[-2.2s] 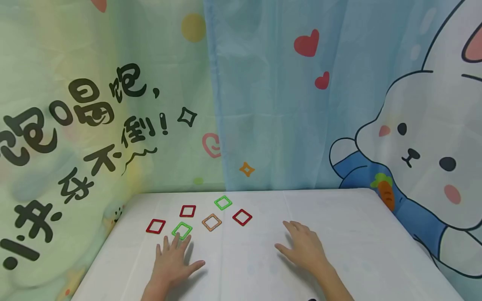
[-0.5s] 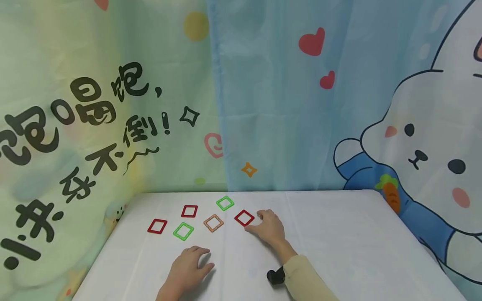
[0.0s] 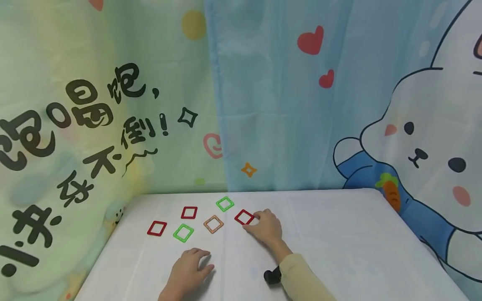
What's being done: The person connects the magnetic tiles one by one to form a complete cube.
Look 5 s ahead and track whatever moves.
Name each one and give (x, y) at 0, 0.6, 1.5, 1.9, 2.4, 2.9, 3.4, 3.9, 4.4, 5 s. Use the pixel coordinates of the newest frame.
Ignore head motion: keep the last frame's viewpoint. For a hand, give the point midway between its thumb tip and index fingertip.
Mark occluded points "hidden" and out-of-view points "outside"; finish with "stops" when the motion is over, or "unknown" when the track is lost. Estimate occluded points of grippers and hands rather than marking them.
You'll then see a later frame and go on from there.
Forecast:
red square magnetic tile: (244, 217) (247, 217) (254, 237) (256, 245) (255, 251) stops
left hand: (230, 254) (226, 248) (227, 247) (235, 247) (228, 237) (229, 228) (230, 227) (233, 226) (225, 213) (228, 217)
right hand: (265, 216) (267, 216) (274, 233) (276, 239) (275, 244) stops

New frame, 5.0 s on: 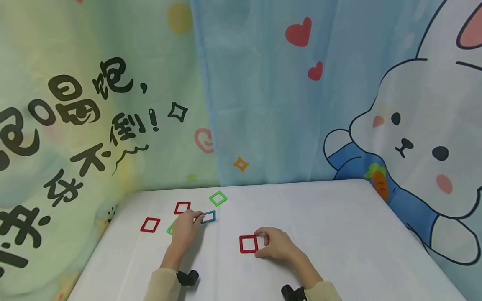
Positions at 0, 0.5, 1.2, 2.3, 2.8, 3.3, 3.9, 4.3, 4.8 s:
orange and blue square magnetic tile: (208, 217) (218, 221) (235, 226) (246, 230) (246, 231) (247, 231) (249, 232) stops
left hand: (222, 212) (230, 216) (245, 219) (256, 221) (257, 223) (258, 223) stops
right hand: (269, 239) (269, 238) (268, 237) (268, 237) (269, 237) (269, 237) (270, 236) (270, 229) (270, 225)

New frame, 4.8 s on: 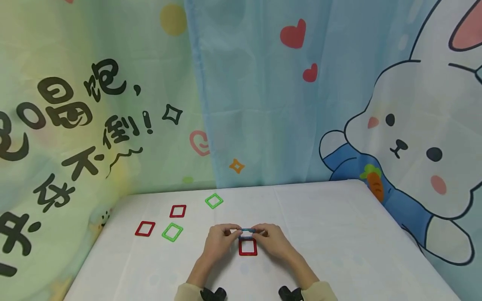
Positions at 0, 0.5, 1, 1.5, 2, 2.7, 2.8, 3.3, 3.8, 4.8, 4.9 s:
left hand: (258, 225) (253, 230) (258, 239) (263, 240) (257, 238) stops

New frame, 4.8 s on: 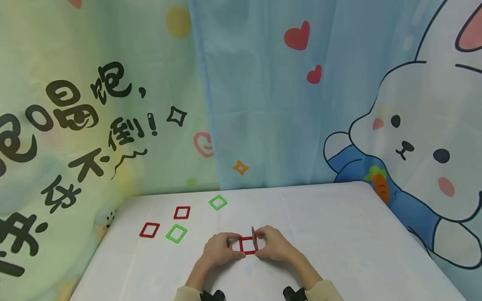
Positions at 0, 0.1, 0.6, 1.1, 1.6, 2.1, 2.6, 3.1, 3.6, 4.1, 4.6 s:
green square magnetic tile: (218, 202) (218, 202) (218, 202) (218, 202) (218, 202) (218, 202) (219, 204) (216, 211) (217, 216) (230, 225) (237, 230)
left hand: (259, 239) (259, 239) (259, 239) (249, 229) (235, 207) (236, 204) (237, 202) (231, 204) (232, 210) (242, 218) (250, 223)

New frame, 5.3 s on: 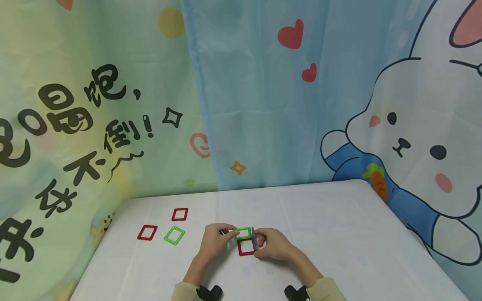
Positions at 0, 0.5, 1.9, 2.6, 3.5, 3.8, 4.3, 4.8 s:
orange and blue square magnetic tile: (255, 239) (255, 239) (254, 241) (254, 241) (249, 247) (245, 250) stops
left hand: (254, 225) (255, 225) (255, 237) (256, 238) (254, 235) (254, 235) (250, 239) (250, 240)
right hand: (268, 238) (267, 239) (269, 229) (267, 228) (268, 235) (265, 239) (264, 246) (264, 246)

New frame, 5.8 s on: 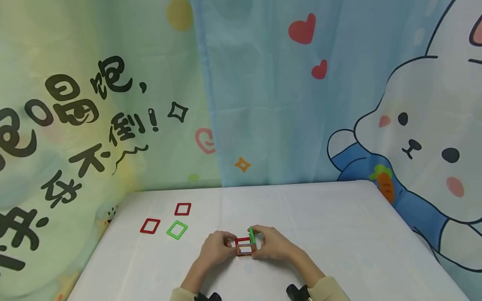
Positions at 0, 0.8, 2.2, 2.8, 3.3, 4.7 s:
green square magnetic tile: (177, 230) (177, 230) (179, 224) (183, 225) (202, 226) (236, 227)
left hand: (252, 237) (217, 232) (199, 223) (198, 220) (215, 220) (248, 219)

